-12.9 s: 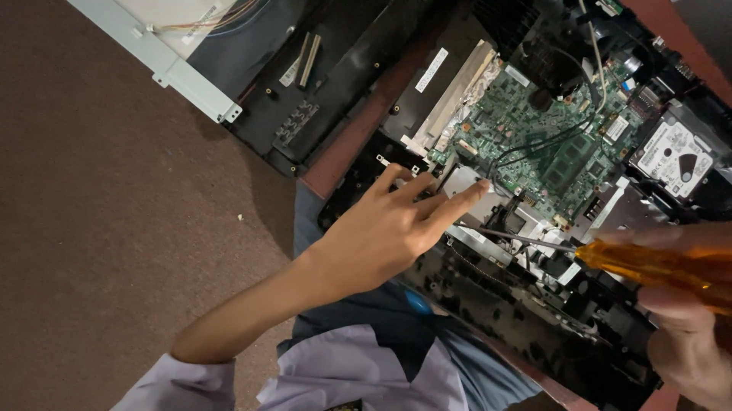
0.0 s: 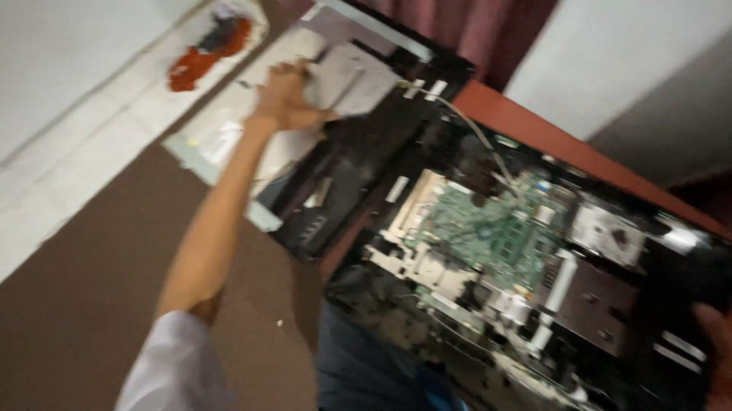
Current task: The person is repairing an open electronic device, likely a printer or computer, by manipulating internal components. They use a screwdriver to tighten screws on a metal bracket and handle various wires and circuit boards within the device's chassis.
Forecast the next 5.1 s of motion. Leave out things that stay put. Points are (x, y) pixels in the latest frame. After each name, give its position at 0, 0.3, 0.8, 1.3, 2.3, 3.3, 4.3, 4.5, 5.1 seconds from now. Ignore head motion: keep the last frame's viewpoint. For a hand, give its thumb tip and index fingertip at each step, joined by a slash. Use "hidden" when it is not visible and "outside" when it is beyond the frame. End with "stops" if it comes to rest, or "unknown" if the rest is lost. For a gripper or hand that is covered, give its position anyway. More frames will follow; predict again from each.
metal shield plate with black pad: (292, 74) (302, 61) (289, 84) (289, 94) (290, 112) stops
grey and black display cable: (492, 148) (492, 148) (492, 176) (545, 263) (397, 360) (397, 320) (369, 289) (347, 271) (341, 267)
left hand: (335, 122)/(310, 68) (322, 107)/(287, 46) (308, 143)/(273, 68) (312, 138)/(281, 82) (316, 392)/(359, 364) (417, 285)/(392, 271) (418, 253)/(414, 254) (415, 255)/(413, 260) (424, 246)/(422, 242)
right hand: (694, 304)/(713, 268) (583, 266)/(584, 238) (508, 201)/(512, 192) (578, 336)/(562, 317) (534, 381)/(521, 371) (444, 253)/(443, 257) (463, 262)/(456, 256) (453, 258)/(452, 246) (455, 260)/(442, 240)

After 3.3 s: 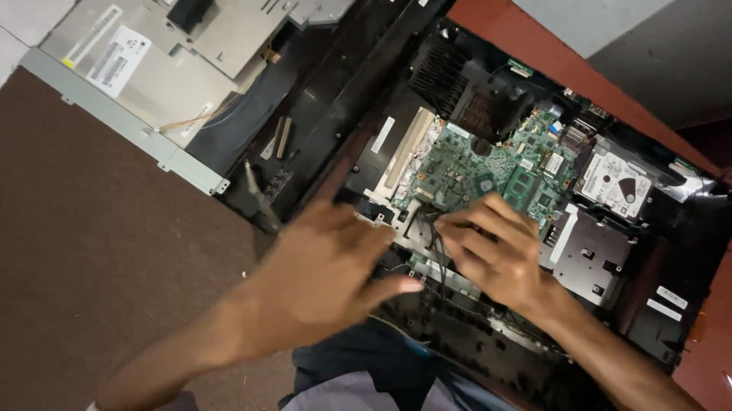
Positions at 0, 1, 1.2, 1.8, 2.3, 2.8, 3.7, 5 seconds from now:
grey and black display cable: (395, 328) (345, 285) (315, 266) (309, 266) (318, 265) (321, 269) (350, 285) (351, 284)
left hand: (423, 290)/(383, 259) (407, 223)/(403, 226) (403, 225)/(402, 232) (417, 218)/(413, 211) (416, 204)/(412, 218) (412, 201)/(415, 211) (411, 180)/(410, 183) (418, 183)/(417, 178)
right hand: (443, 228)/(442, 234) (463, 236)/(455, 228) (454, 234)/(452, 219) (451, 230)/(437, 207) (453, 231)/(436, 207) (453, 231)/(439, 207) (455, 226)/(443, 202) (452, 198)/(448, 197)

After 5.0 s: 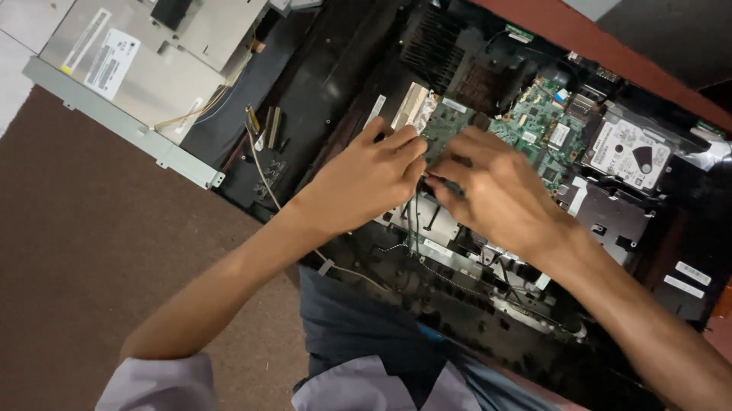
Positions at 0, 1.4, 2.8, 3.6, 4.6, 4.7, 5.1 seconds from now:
metal shield plate with black pad: (194, 21) outside (511, 155) (510, 155) (498, 138) stops
left hand: (408, 168)/(406, 163) outside (454, 140)/(454, 105) (451, 135)/(458, 102) (445, 127)/(448, 90) (448, 132)/(448, 94) (450, 161)/(455, 113)
right hand: (443, 181)/(438, 181) (704, 256)/(707, 236) (584, 170)/(600, 143) (535, 241)/(565, 154) (524, 217)/(545, 142) (524, 219)/(544, 144) (523, 219)/(537, 148)

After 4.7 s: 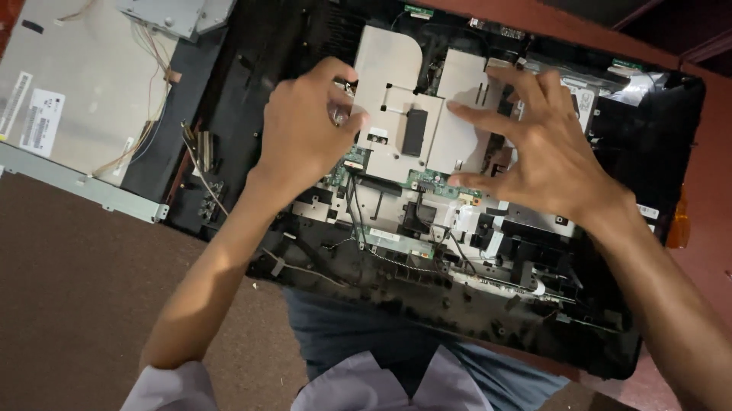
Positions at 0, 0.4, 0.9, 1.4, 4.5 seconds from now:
orange-handled screwdriver: (679, 223) (679, 223) (679, 223) (679, 223) (564, 75)
left hand: (364, 115)/(354, 78) (375, 143)/(364, 95) (401, 158)/(423, 105) (401, 163)/(423, 111) (416, 166)/(419, 130)
right hand: (455, 184)/(455, 107) (454, 185)/(452, 112) (460, 188)/(455, 112) (460, 183)/(454, 119) (639, 38)/outside

